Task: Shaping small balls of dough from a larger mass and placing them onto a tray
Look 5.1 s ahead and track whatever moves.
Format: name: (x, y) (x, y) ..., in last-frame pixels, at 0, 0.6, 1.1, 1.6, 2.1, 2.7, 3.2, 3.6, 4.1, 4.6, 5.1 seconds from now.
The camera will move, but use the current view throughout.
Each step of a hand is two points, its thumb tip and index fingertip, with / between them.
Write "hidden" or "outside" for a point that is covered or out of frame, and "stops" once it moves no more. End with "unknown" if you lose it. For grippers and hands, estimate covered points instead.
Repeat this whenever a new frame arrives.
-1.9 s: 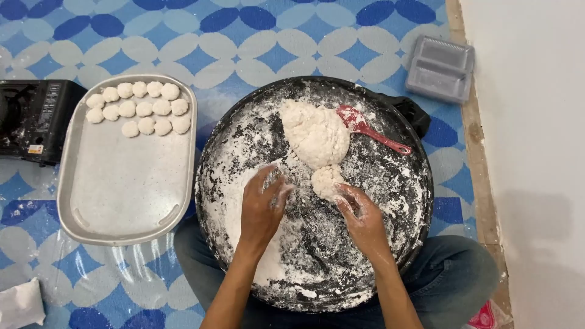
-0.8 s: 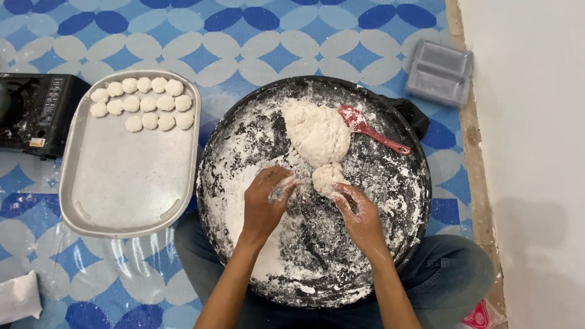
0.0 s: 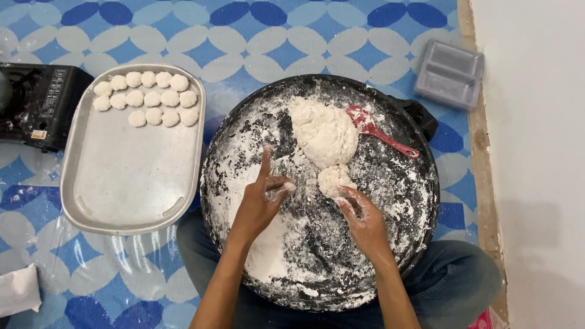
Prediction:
small white dough ball: (286, 188) (326, 210) (316, 202) (302, 202) (285, 202) (286, 205) (259, 187) (258, 203) (272, 194) (271, 184) (257, 169)
left hand: (289, 194)/(277, 151) (287, 186)/(286, 162) (333, 249)/(324, 213) (299, 213)/(288, 182) (298, 214)/(277, 163) (288, 228)/(282, 186) (270, 181)/(268, 152) (267, 205)/(264, 187) (256, 190)/(258, 171) (269, 180)/(270, 175) (255, 171)/(251, 146)
right hand: (346, 203)/(346, 190) (345, 202)/(343, 190) (369, 196)/(371, 185) (365, 200)/(366, 188) (366, 202)/(367, 190) (364, 203)/(365, 190) (364, 202)/(364, 192) stops

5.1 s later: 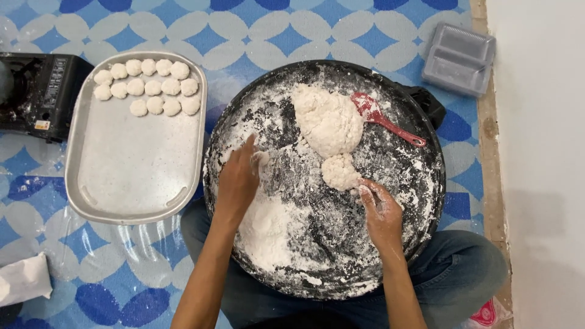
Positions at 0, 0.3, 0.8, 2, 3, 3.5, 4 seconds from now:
small white dough ball: (260, 160) (261, 162) (264, 164) (296, 178) (295, 179) (303, 177) (309, 185)
left hand: (258, 162)/(254, 137) (263, 182)/(265, 143) (265, 175)/(262, 141) (283, 154)/(290, 136) (286, 189)/(298, 162) (308, 181)/(305, 167) (295, 166)/(302, 172)
right hand: (366, 192)/(365, 183) (363, 191)/(362, 182) (365, 194)/(364, 184) (366, 192)/(364, 184) (366, 194)/(365, 185) (358, 197)/(358, 186) (310, 198)/(322, 168)

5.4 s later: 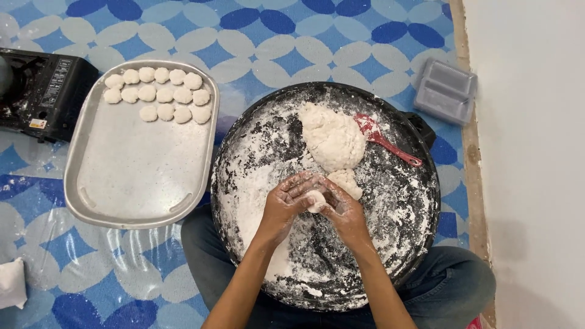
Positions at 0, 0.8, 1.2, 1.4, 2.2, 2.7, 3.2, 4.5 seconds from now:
small white dough ball: (314, 201) (317, 204) (321, 199) (318, 198) (337, 187) (332, 192) (326, 203) (312, 199)
left hand: (313, 198)/(305, 176) (314, 199)/(314, 188) (312, 196)/(309, 184) (314, 198)/(309, 188) (305, 191)/(308, 180) (307, 197)/(302, 183) (308, 192)/(312, 188) (313, 203)/(309, 187)
right hand: (318, 205)/(323, 183) (320, 206)/(320, 194) (338, 198)/(331, 189) (328, 200)/(327, 185) (341, 192)/(343, 184) (355, 205)/(351, 195) (323, 216)/(337, 184) (324, 200)/(331, 184)

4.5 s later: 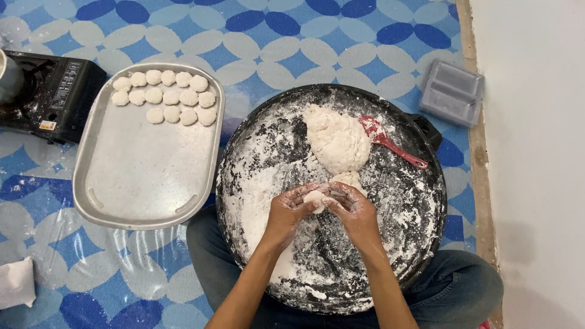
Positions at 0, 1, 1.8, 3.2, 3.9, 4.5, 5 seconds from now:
small white dough ball: (315, 201) (322, 205) (324, 207) (316, 203) (306, 200) (269, 175) (132, 116)
left hand: (317, 205)/(313, 189) (317, 211)/(321, 201) (315, 205)/(315, 191) (316, 209)/(314, 189) (302, 189)/(303, 181) (272, 174)/(250, 154) (129, 114)/(121, 105)
right hand: (328, 202)/(335, 186) (328, 201)/(330, 183) (323, 210)/(325, 193) (333, 208)/(351, 193) (349, 196)/(340, 184) (387, 193)/(350, 188) (383, 192)/(348, 187)

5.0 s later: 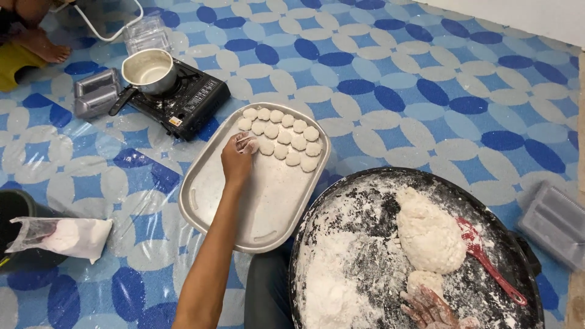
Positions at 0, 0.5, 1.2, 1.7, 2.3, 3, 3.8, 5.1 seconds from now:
left hand: (250, 144)/(246, 134) (244, 148)/(255, 143) (315, 199)/(317, 195) (398, 287)/(393, 283) (404, 281)/(402, 280) (401, 297)/(412, 289) (403, 292)/(406, 271) (357, 252)/(384, 249)
right hand: (468, 315)/(425, 289) (466, 311)/(425, 287) (421, 291)/(414, 285) (425, 313)/(424, 295) (437, 311)/(430, 289) (459, 311)/(427, 291) (430, 301)/(430, 275) (402, 283)/(397, 247)

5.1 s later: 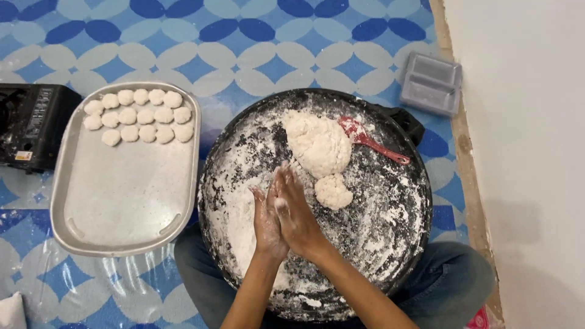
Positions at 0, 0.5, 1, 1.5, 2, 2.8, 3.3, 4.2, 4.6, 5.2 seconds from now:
left hand: (251, 189)/(280, 174) (275, 213)/(288, 195) (283, 220)/(288, 193) (279, 219)/(292, 193) (275, 224)/(293, 190) (274, 212)/(293, 181) (279, 208)/(299, 179) (282, 225)/(289, 184) (287, 227)/(293, 179) (287, 231)/(294, 187)
right hand: (277, 197)/(278, 167) (292, 225)/(300, 185) (292, 214)/(290, 183) (303, 184)/(301, 164) (311, 201)/(309, 178) (309, 209)/(310, 187) (308, 218)/(309, 193) (312, 201)/(310, 193) (311, 200)/(304, 190) (306, 193)/(292, 199)

